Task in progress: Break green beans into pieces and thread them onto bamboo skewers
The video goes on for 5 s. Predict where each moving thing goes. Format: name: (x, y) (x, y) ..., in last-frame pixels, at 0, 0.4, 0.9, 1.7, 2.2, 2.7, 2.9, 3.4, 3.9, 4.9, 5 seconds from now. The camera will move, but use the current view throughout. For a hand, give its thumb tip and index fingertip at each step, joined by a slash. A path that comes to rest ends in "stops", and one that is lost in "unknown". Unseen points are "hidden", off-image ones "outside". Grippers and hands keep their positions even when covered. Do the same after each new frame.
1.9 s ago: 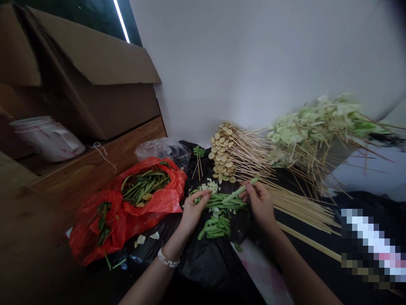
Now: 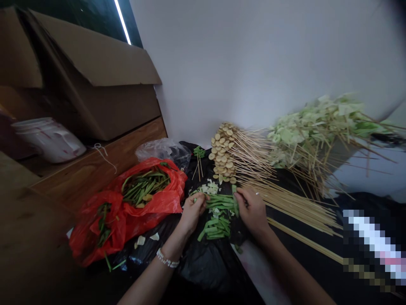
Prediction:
long pale green bean: (235, 198) (235, 201) (231, 202) (228, 202) (224, 205) (220, 206) (221, 205) (226, 199) (222, 205) (220, 207) (221, 208)
handful of green bean pieces: (196, 202) (194, 200) (197, 201) hidden hidden hidden hidden (196, 200) (208, 208) hidden hidden
left hand: (205, 193)/(209, 199) (205, 194)/(205, 193) (206, 196)/(205, 192) (221, 213)/(222, 207) (219, 211)/(218, 210) (219, 206)/(220, 212) (218, 203)/(219, 212) (198, 189)/(202, 194) (222, 210)/(219, 206) (221, 212)/(221, 210) (221, 211)/(222, 212)
right hand: (237, 194)/(233, 193) (240, 189)/(238, 191) (234, 194)/(238, 193) (231, 196)/(234, 194) (222, 207)/(220, 207) (224, 207)/(220, 209) (223, 206)/(219, 207) (226, 201)/(222, 202) (226, 201)/(229, 198) (225, 208)/(225, 212) (225, 209)/(224, 214)

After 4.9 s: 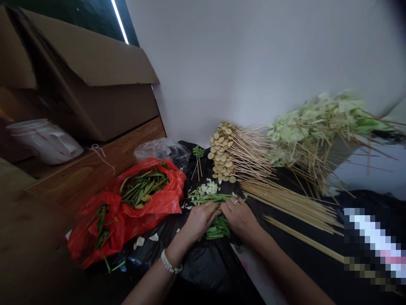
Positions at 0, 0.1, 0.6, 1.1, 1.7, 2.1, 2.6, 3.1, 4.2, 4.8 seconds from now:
long green bean: hidden hidden hidden hidden hidden hidden (226, 192) (221, 202) (218, 206) (230, 199)
handful of green bean pieces: hidden hidden (207, 207) (202, 203) (203, 205) (198, 205) (197, 205) (201, 204) (203, 207) (206, 209)
left hand: (220, 212)/(220, 210) (220, 211)/(221, 212) (218, 205)/(218, 211) (209, 195)/(212, 203) (207, 195)/(210, 201) (201, 196)/(204, 191) (202, 192)/(204, 198) (214, 201)/(214, 202) (213, 206)/(215, 212) (219, 207)/(221, 207)
right hand: (224, 208)/(224, 212) (224, 209)/(224, 214) (221, 207)/(220, 214) (222, 205)/(216, 204) (232, 195)/(227, 189) (234, 200)/(233, 202) (237, 196)/(233, 197) (223, 207)/(220, 203) (224, 210)/(216, 205) (248, 187)/(245, 186)

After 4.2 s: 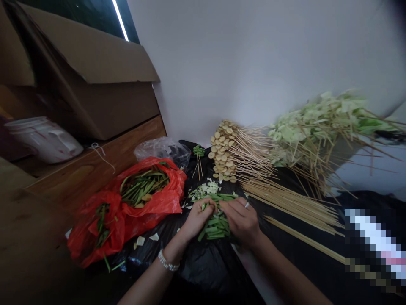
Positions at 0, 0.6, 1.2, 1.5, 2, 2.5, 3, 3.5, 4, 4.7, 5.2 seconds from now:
long green bean: (219, 206) (232, 199) (229, 206) (228, 208) (239, 200) (225, 205) (219, 207) hidden hidden hidden hidden
handful of green bean pieces: (204, 207) (207, 209) (209, 213) (207, 210) (203, 205) (208, 211) (208, 211) (200, 207) (203, 202) (199, 207) (195, 205)
left hand: (214, 206)/(217, 212) (220, 207)/(222, 207) (217, 210)/(223, 207) (214, 209)/(218, 212) (214, 202)/(213, 208) (223, 211)/(223, 216) (221, 210)/(222, 212) (206, 194)/(207, 200) (214, 201)/(213, 205) (203, 198)/(205, 190) (201, 192)/(203, 193)
right hand: (225, 210)/(218, 205) (249, 187)/(246, 186) (223, 207)/(220, 206) (220, 212)/(218, 209) (250, 187)/(250, 186) (233, 197)/(231, 193) (224, 208)/(220, 209) (228, 200)/(224, 199) (231, 197)/(228, 194) (233, 204)/(232, 204) (234, 199)/(230, 199)

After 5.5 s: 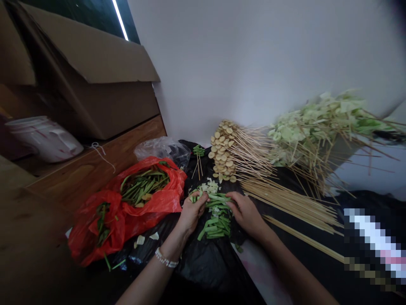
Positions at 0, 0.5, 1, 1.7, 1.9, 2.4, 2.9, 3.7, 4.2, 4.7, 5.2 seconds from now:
long green bean: (221, 199) (222, 203) (224, 205) (222, 199) (226, 196) (235, 194) (223, 203) (222, 206) (237, 199) (224, 209) (219, 208)
handful of green bean pieces: (195, 200) (205, 205) (207, 207) (200, 199) (202, 199) (208, 209) stops
left hand: (209, 195)/(208, 198) (218, 205)/(217, 206) (215, 208)/(219, 207) (213, 201)/(211, 202) (213, 201)/(212, 202) (223, 211)/(224, 207) (220, 208)/(222, 207) (220, 208)/(220, 212) (224, 213)/(219, 217) (221, 208)/(222, 211) (219, 210)/(220, 211)
right hand: (228, 203)/(225, 199) (224, 206)/(221, 204) (222, 208)/(220, 208) (223, 207)/(219, 206) (230, 199)/(226, 199) (237, 191)/(240, 190) (228, 204)/(220, 198) (225, 209)/(221, 211) (248, 187)/(244, 185) (232, 195)/(231, 197) (223, 209)/(212, 200)

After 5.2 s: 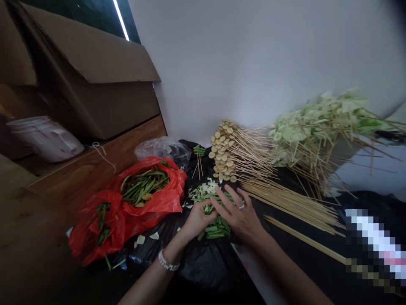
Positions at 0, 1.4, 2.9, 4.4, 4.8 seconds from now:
long green bean: hidden hidden (222, 197) (232, 199) (232, 198)
handful of green bean pieces: (208, 209) (205, 204) (202, 203) (204, 206) (207, 207)
left hand: (219, 210)/(220, 211) (217, 204)/(217, 205) (216, 201)/(213, 202) (219, 204)/(220, 210) (222, 208)/(222, 204)
right hand: (223, 209)/(213, 200) (222, 209)/(218, 193) (227, 205)/(223, 201) (246, 190)/(241, 188) (246, 188)/(242, 188)

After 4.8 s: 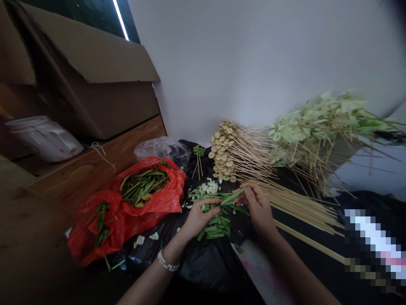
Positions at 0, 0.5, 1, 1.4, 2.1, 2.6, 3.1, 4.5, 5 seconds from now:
long green bean: (232, 198) (222, 201) (221, 205) (223, 205) (225, 205) (221, 206) (221, 207) (225, 199) (216, 200)
handful of green bean pieces: (206, 208) (207, 208) (206, 209) (203, 208) (202, 205) (207, 210) (208, 210) (193, 205) (201, 204)
left hand: (221, 209)/(221, 204) (218, 205)/(220, 207) (219, 208)/(219, 215) (217, 206)/(218, 214) (216, 203)/(217, 207) (221, 210)/(221, 212) (221, 209)/(222, 212) (197, 190)/(198, 193) (216, 205)/(212, 205)
right hand: (245, 188)/(242, 188) (224, 206)/(218, 197) (222, 209)/(219, 208) (223, 208)/(218, 209) (231, 198)/(230, 196) (227, 207)/(219, 200) (225, 210)/(222, 212) (228, 200)/(221, 197) (221, 206)/(217, 198)

